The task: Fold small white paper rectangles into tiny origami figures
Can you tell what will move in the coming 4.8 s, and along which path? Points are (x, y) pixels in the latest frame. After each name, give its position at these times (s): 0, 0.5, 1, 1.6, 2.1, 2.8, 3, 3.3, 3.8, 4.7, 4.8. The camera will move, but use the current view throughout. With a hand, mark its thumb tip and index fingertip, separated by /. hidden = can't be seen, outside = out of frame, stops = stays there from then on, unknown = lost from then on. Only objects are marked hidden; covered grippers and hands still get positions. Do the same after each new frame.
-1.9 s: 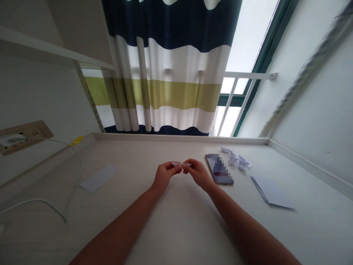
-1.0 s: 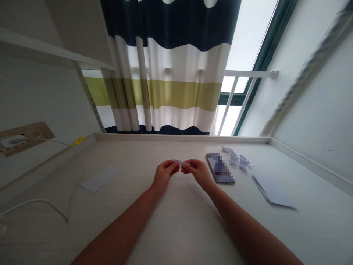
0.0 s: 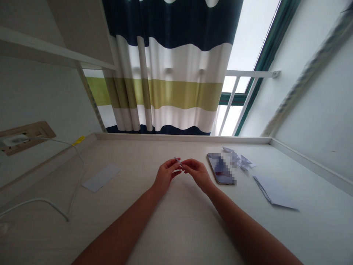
small white origami figure: (179, 163) (180, 164) (182, 166) (182, 166) (182, 167) (182, 166) (182, 167) (183, 168) stops
left hand: (180, 163)/(180, 160) (182, 165)/(181, 159) (183, 165)/(183, 160) (183, 166)/(184, 159) (182, 164)/(181, 162) (181, 164)/(178, 165) (182, 165)/(177, 165) (184, 167)/(178, 166) stops

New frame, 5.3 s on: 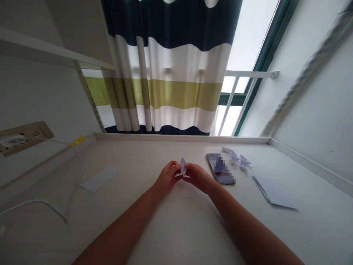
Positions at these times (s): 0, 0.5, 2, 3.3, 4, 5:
small white origami figure: (183, 168) (182, 166) (182, 167) (198, 158) (258, 164) (254, 168)
left hand: (182, 165)/(178, 167) (180, 163)/(178, 165) (181, 165)/(178, 166) (197, 158)/(195, 157) (251, 166)/(249, 165) (174, 160)/(175, 160)
right hand: (185, 165)/(183, 167) (185, 164)/(184, 165) (185, 165)/(185, 165) (200, 156)/(201, 156) (260, 164)/(261, 167) (177, 160)/(177, 160)

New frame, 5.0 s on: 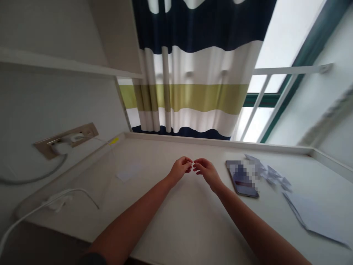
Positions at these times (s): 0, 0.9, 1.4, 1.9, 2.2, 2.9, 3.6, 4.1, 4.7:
small white paper rectangle: (128, 172) (134, 167) (133, 168) (130, 164) (148, 161) (197, 168) (195, 175) (196, 168) (197, 174)
left hand: (191, 163)/(192, 164) (134, 166)/(135, 169) (133, 163)/(134, 168) (126, 159)/(127, 161) (141, 150)/(142, 153) (195, 168)/(195, 166) (192, 171)/(192, 169) (195, 170)/(194, 168) (196, 172)/(197, 172)
right hand: (194, 164)/(194, 163) (170, 177)/(169, 175) (170, 177)/(169, 176) (170, 177)/(169, 176) (169, 167)/(169, 165) (202, 168)/(202, 166) (201, 172)/(199, 170) (199, 171)/(201, 165) (197, 173)/(198, 173)

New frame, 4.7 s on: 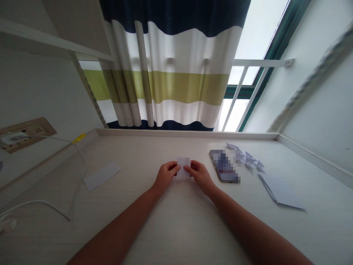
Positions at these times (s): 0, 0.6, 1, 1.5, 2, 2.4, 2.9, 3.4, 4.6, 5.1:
small white paper rectangle: (184, 168) (183, 168) (182, 166) (180, 166) (180, 164) (179, 162) (181, 165) (183, 167) (183, 169) (183, 166)
left hand: (182, 166)/(184, 165) (182, 166)/(183, 167) (181, 166)/(181, 167) (179, 165)/(180, 166) (177, 163)/(177, 164) (176, 161)/(175, 162) (179, 164)/(179, 166) (180, 166)/(180, 168) (182, 167)/(181, 169) (181, 164)/(181, 164)
right hand: (183, 167)/(184, 167) (183, 167)/(185, 167) (185, 166)/(186, 167) (185, 166)/(186, 167) (183, 168)/(186, 169) (183, 168)/(186, 169) (186, 165)/(188, 167) (188, 162)/(189, 163) (190, 160)/(191, 161) (187, 165)/(188, 163)

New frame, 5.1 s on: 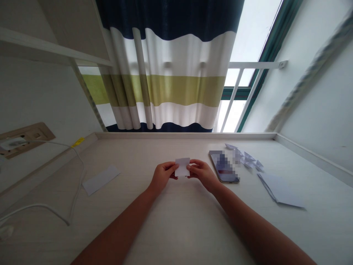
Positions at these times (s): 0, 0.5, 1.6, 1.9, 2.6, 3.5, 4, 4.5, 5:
left hand: (180, 165)/(181, 166) (179, 165)/(182, 162) (182, 170)/(178, 168) (183, 170)/(180, 168) (183, 168)/(181, 168) (182, 168)/(181, 170) (183, 168)/(183, 172) (185, 169)/(184, 173) (185, 170)/(182, 175)

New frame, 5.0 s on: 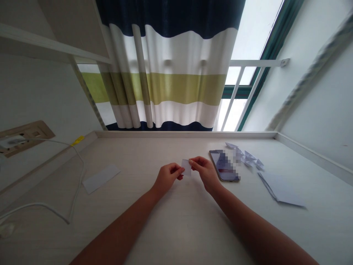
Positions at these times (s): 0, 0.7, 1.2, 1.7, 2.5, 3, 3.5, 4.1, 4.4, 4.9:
small white paper rectangle: (186, 167) (183, 165) (183, 168) (185, 168) (182, 174) (180, 175) (178, 175) (176, 175) stops
left hand: (185, 169)/(183, 173) (181, 165)/(180, 169) (184, 167)/(184, 164) (186, 171)/(186, 164) (179, 171)/(184, 168) (178, 165)/(178, 172) (178, 164)/(177, 172) (177, 163)/(175, 172) (177, 163)/(176, 171) (177, 163)/(180, 167)
right hand: (189, 161)/(190, 162) (188, 163)/(186, 159) (185, 167)/(185, 162) (185, 166)/(188, 164) (183, 170)/(186, 169) (182, 169)/(184, 168) (185, 171)/(179, 171) (183, 175)/(177, 175) stops

